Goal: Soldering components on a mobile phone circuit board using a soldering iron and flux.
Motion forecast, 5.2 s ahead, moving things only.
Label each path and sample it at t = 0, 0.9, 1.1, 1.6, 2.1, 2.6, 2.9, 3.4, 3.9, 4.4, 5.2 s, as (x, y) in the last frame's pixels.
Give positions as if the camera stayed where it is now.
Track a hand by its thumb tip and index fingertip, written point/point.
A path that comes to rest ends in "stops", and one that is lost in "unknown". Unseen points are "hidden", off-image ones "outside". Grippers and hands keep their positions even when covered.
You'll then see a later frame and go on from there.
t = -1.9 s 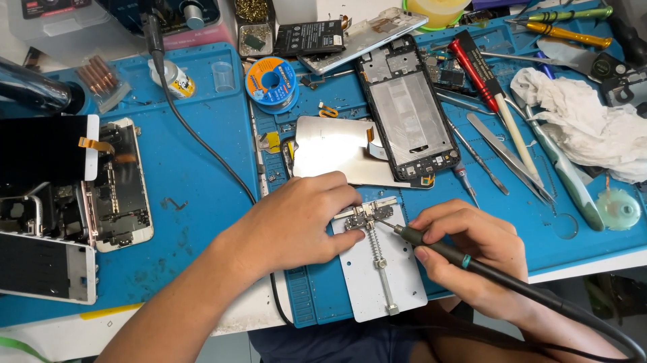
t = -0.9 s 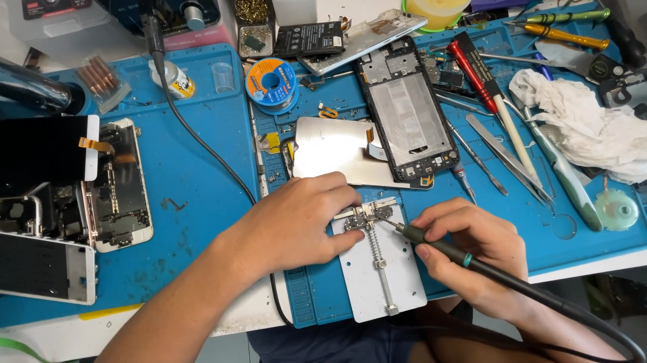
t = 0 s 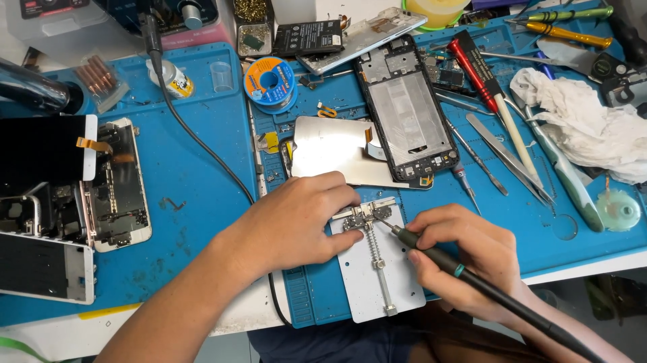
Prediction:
green and black soldering iron: (457, 269) (489, 261) (501, 259) (533, 263) (592, 205) (557, 161) (548, 157) outside (544, 188) (532, 191) (536, 191)
round tub of yellow flux: (437, 8) (437, 8) (437, 8) (437, 8) (427, 62) (414, 135) (403, 192) (364, 204) (365, 215) stops
white-handled craft knife: (515, 136) (515, 136) (515, 136) (515, 136) (515, 136) (515, 136) (515, 136) (616, 145) (476, 175) (470, 185) (472, 184)
left hand: (360, 237)/(359, 204) (345, 135)/(344, 136) (452, 235)/(465, 192) (508, 212)/(514, 198) outside unknown
right hand: (409, 255)/(420, 248) (438, 237)/(462, 227) (445, 245)/(472, 227) (490, 252)/(503, 227) (550, 199)/(559, 191) (545, 160)/(534, 161) (540, 154)/(530, 155) (573, 159)/outside (467, 190)/(547, 185) (458, 201)/(535, 190) (464, 200)/(536, 186)

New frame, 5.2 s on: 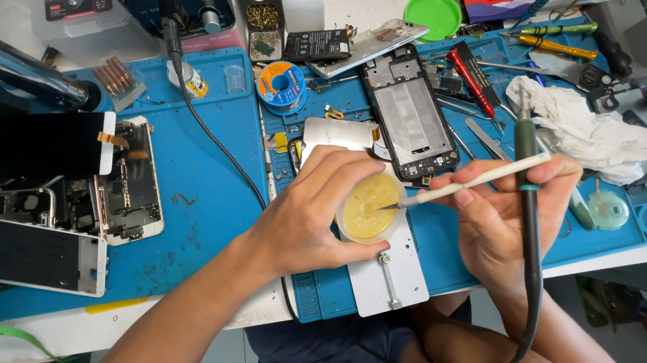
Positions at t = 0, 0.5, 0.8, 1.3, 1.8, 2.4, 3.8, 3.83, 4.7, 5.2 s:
green and black soldering iron: (528, 185) (526, 191) (522, 185) (538, 193) (527, 189) (532, 185) (495, 174) stops
round tub of yellow flux: (371, 208) (371, 211) (372, 211) (372, 211) (373, 214) (335, 175) (327, 162) (326, 162) (326, 163) (305, 158)
white-handled craft knife: (469, 180) (469, 186) (467, 184) (479, 186) (470, 185) (474, 186) (440, 181) stops
left hand: (391, 243)/(381, 167) (392, 247)/(384, 169) (393, 249)/(384, 172) (394, 248)/(383, 171) (393, 251)/(386, 174) (361, 203)/(345, 136) (357, 193)/(326, 120) (357, 193)/(326, 120) (358, 195)/(326, 120) (333, 185)/(302, 118)
right hand: (462, 195)/(528, 180) (458, 198)/(528, 190) (457, 197)/(523, 182) (470, 197)/(540, 189) (460, 198)/(529, 187) (466, 198)/(530, 180) (442, 185)/(496, 167) stops

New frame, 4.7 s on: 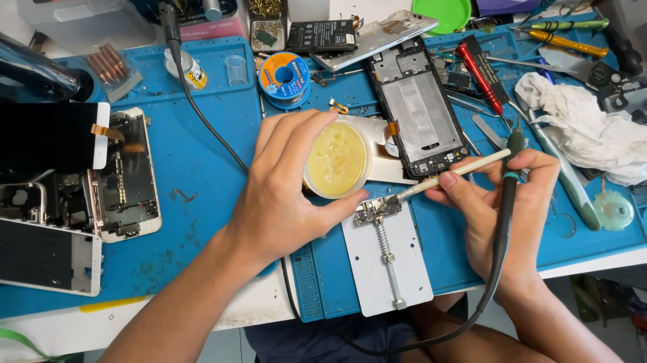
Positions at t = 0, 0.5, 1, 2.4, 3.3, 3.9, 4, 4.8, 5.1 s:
round tub of yellow flux: (335, 159) (312, 154) (266, 158) (207, 165) (201, 170) stops
left hand: (365, 192)/(335, 115) (340, 182)/(310, 112) (300, 186)/(261, 116) (238, 186)/(195, 137) (375, 217)/(342, 237) (377, 217)/(372, 221) (377, 214)/(372, 219) (347, 197)/(345, 208) (335, 187)/(335, 197)
right hand: (446, 178)/(512, 167) (448, 180)/(512, 166) (448, 180)/(512, 165) (455, 178)/(517, 164) (461, 175)/(522, 167) (462, 174)/(522, 166) (461, 174)/(521, 167) (452, 184)/(510, 168) (450, 190)/(507, 168)

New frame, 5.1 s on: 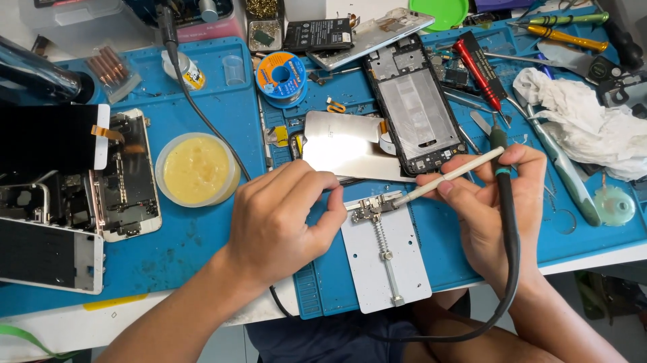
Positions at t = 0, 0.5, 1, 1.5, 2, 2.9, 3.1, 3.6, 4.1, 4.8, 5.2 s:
green and black soldering iron: (502, 169) (503, 169) (509, 171) (504, 169) (500, 173) (510, 177) (509, 176) (498, 172) (515, 176) (513, 171) (522, 171)
white-handled craft knife: (446, 177) (447, 176) (451, 176) (447, 171) (443, 175) (451, 178) (451, 178) (444, 177) (457, 177) stops
left hand: (330, 184)/(330, 194) (330, 185)/(328, 194) (330, 184)/(328, 194) (330, 184)/(328, 193) (330, 184)/(328, 193) (331, 183)/(328, 193) (330, 185)/(328, 194) (332, 185)/(328, 194) (332, 183)/(328, 193) (331, 183)/(329, 195) (323, 191)/(312, 202)
right hand: (445, 186)/(502, 164) (446, 183)/(503, 161) (446, 180)/(511, 165) (444, 175)/(505, 166) (439, 180)/(500, 169) (448, 187)/(512, 175) (448, 189)/(511, 175) (443, 188)/(499, 168) (453, 189)/(518, 173) (448, 196)/(516, 169) (459, 186)/(524, 168)

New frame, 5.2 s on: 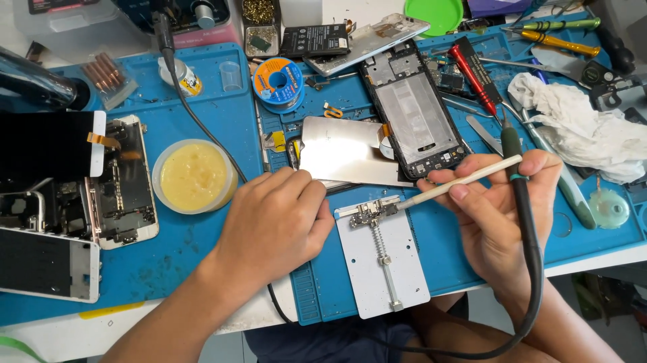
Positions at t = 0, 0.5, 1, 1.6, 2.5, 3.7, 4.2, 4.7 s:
green and black soldering iron: (518, 175) (529, 168) (520, 177) (504, 178) (525, 183) (519, 201) (502, 214) (504, 213)
white-handled craft knife: (456, 184) (472, 174) (453, 181) (440, 186) (456, 197) (448, 208) stops
left hand: (321, 196)/(310, 208) (323, 190)/(310, 200) (325, 186)/(311, 194) (327, 189)/(312, 194) (326, 189)/(311, 194) (326, 187)/(313, 188) stops
right hand: (456, 191)/(519, 172) (479, 179)/(530, 165) (467, 183)/(521, 170) (454, 189)/(506, 174) (460, 205)/(520, 185) (454, 214)/(506, 204) (448, 213)/(487, 219) (450, 209)/(491, 217)

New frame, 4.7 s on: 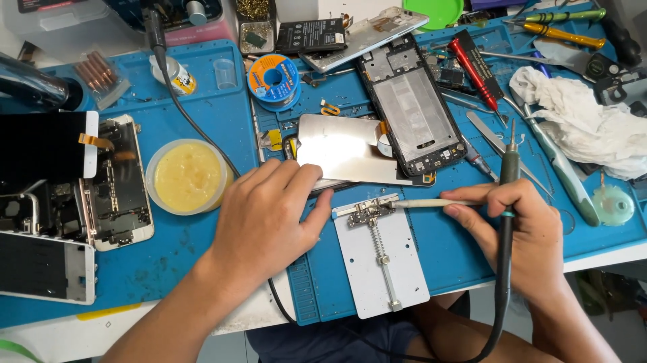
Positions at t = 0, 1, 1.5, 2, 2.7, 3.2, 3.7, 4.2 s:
green and black soldering iron: (506, 212) (504, 217) (510, 219) (506, 220) (516, 224) (588, 241) (626, 234) (577, 198)
white-handled craft knife: (448, 203) (441, 210) (444, 211) (441, 211) (445, 206) (485, 197) (533, 181) (472, 191)
left hand: (325, 187)/(311, 186) (324, 187)/(310, 186) (324, 187)/(310, 188) (324, 187)/(310, 188) (325, 188)/(312, 187) (277, 165)/(248, 166) (296, 172)/(250, 155) (298, 170)/(250, 143)
right hand: (451, 207)/(493, 215) (446, 217)/(492, 221) (451, 218)/(499, 224) (448, 218)/(495, 225) (453, 217)/(506, 229) (493, 213)/(559, 247) (540, 194)/(605, 219) (500, 189)/(561, 197)

